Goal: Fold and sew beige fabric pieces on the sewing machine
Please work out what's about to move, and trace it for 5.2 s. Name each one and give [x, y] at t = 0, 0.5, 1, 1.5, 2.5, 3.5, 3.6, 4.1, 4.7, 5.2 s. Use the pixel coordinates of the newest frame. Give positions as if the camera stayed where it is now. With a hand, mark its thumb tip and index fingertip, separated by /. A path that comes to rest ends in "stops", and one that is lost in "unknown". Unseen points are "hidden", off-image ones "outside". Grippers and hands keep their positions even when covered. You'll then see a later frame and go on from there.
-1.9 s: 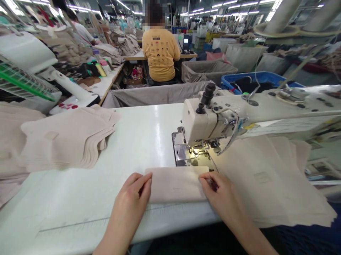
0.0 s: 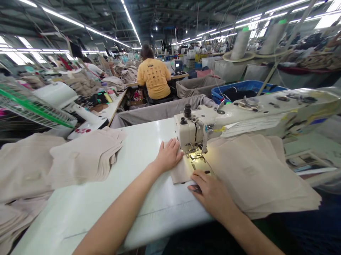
beige fabric piece: [180, 167] [181, 163] [180, 162] [178, 154] [175, 143] [168, 147] [162, 161] [166, 174] [164, 160] [163, 155]
small dark thread snips: [196, 189] [195, 184] [195, 181] [197, 186] [194, 175] [194, 173] [195, 175] [198, 187] [193, 172] [193, 177]
left hand: [182, 153]/[181, 147] [183, 151]/[184, 146] [181, 149]/[183, 144] [189, 180]/[193, 176] [184, 165]/[190, 160] [185, 168]/[187, 161] [189, 180]/[188, 170] [192, 188]/[193, 181] [188, 170]/[190, 168] [187, 164]/[189, 159]
right hand: [193, 186]/[191, 183] [194, 181]/[192, 180] [193, 178]/[191, 178] [196, 183]/[191, 173] [195, 175]/[187, 164] [195, 173]/[188, 165] [196, 175]/[190, 167] [201, 186]/[192, 176] [195, 171]/[189, 166] [195, 177]/[191, 170]

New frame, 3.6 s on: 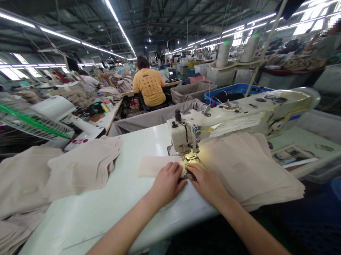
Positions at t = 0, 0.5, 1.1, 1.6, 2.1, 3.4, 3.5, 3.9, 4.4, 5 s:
beige fabric piece: [159, 165] [163, 177] [161, 163] [159, 159] [159, 160] [166, 181] [165, 180] [159, 179] [162, 173] [161, 173]
small dark thread snips: [191, 176] [195, 187] [189, 173] [190, 178] [190, 178] [197, 185] [196, 191] [194, 195] [193, 182] [193, 182]
left hand: [185, 181]/[184, 172] [189, 188]/[190, 182] [184, 171]/[186, 170] [182, 166]/[185, 161] [181, 167]/[184, 160] [153, 172]/[152, 174] [152, 173]/[150, 176] [183, 182]/[189, 175] [185, 174]/[188, 167] [185, 173]/[187, 166]
right hand: [192, 176]/[186, 169] [197, 186]/[189, 177] [191, 172]/[186, 168] [191, 178]/[187, 171] [191, 177]/[188, 173] [201, 187]/[189, 177] [201, 192]/[186, 182] [201, 195]/[186, 186] [199, 181]/[188, 178] [199, 181]/[188, 180]

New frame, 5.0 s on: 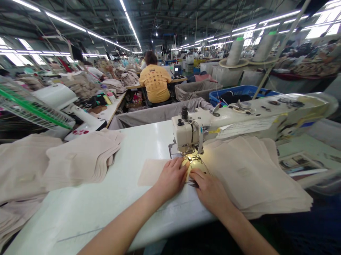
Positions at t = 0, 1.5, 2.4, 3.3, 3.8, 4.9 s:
beige fabric piece: [161, 171] [161, 155] [170, 159] [160, 167] [160, 151] [187, 203]
left hand: [186, 173]/[189, 166] [183, 166]/[187, 164] [184, 172]/[181, 170] [178, 175]/[177, 171] [180, 161]/[183, 157] [180, 176]/[182, 172]
right hand: [200, 183]/[189, 180] [195, 177]/[186, 169] [195, 177]/[187, 171] [195, 189]/[186, 182] [194, 186]/[186, 182] [192, 185]/[187, 179]

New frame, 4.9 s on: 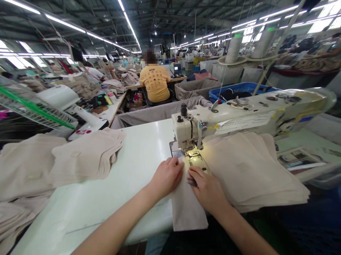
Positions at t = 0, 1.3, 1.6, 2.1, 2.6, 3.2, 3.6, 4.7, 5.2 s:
beige fabric piece: [188, 197] [190, 191] [190, 184] [184, 166] [183, 167] [181, 164] [181, 165] [157, 112] hidden
small dark thread snips: [192, 181] [193, 179] [197, 189] [195, 173] [198, 184] [196, 185] [201, 180] [251, 190] [248, 201]
left hand: [180, 172]/[183, 168] [183, 171]/[188, 164] [190, 191]/[193, 187] [185, 170]/[188, 171] [185, 174]/[189, 169] [184, 173]/[188, 169] [184, 172]/[187, 167] [176, 161]/[180, 153] [187, 179]/[190, 173]
right hand: [193, 180]/[187, 175] [195, 178]/[189, 173] [201, 188]/[191, 179] [198, 174]/[189, 167] [204, 187]/[192, 177] [202, 185]/[192, 184] [207, 183]/[197, 174] [241, 188]/[232, 178] [243, 203]/[232, 191]

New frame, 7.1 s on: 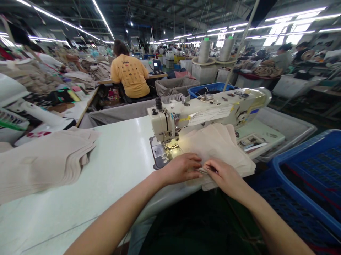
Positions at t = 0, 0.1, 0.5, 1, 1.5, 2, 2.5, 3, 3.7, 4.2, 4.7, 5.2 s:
beige fabric piece: [212, 149] [212, 150] [211, 150] [180, 177] [155, 174] [152, 168] stops
small dark thread snips: [212, 169] [212, 169] [216, 170] [216, 180] [188, 178] [185, 166] [180, 169] [180, 170] [182, 170] [180, 167] [181, 164] [180, 164]
left hand: [204, 178]/[205, 171] [204, 179]/[204, 171] [204, 170]/[207, 163] [156, 197]/[169, 186] [132, 185]/[138, 186] [130, 177]/[136, 177] [130, 177]/[128, 186] [127, 176]/[129, 173] [128, 176]/[129, 171] [129, 174]/[135, 172] [130, 172]/[134, 171] [131, 172]/[134, 170]
right hand: [205, 167]/[206, 173] [204, 168]/[206, 174] [204, 166]/[205, 171] [199, 185]/[201, 174] [179, 183]/[176, 182] [173, 166]/[182, 166] [170, 169]/[171, 168] [171, 168]/[173, 169] [171, 170]/[174, 170] [171, 166]/[173, 165] [173, 163]/[172, 167] [173, 163]/[173, 167]

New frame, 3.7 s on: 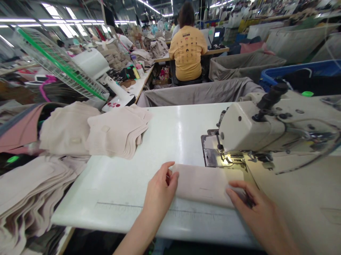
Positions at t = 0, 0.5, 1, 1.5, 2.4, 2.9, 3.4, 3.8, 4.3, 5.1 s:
beige fabric piece: [206, 185] [206, 183] [206, 183] [205, 183] [206, 169] [211, 162] [211, 160] [211, 157] [211, 148] [209, 134]
small dark thread snips: [247, 198] [248, 195] [249, 190] [247, 190] [234, 193] [229, 191] [229, 190] [227, 184] [229, 189] [225, 182]
left hand: [175, 173]/[175, 166] [177, 172]/[181, 169] [179, 170]/[181, 168] [179, 171]/[181, 167] [197, 155]/[190, 153] [215, 146]/[216, 141] [217, 146]/[219, 139] [215, 144]/[217, 138] [226, 183]/[229, 181] [221, 162]/[226, 159]
right hand: [229, 190]/[230, 188] [232, 186]/[231, 183] [235, 183]/[231, 185] [235, 183]/[230, 186] [232, 189]/[228, 184] [228, 188]/[224, 183] [229, 186]/[225, 183] [227, 183]/[224, 181] [232, 188]/[222, 174] [230, 184]/[221, 169]

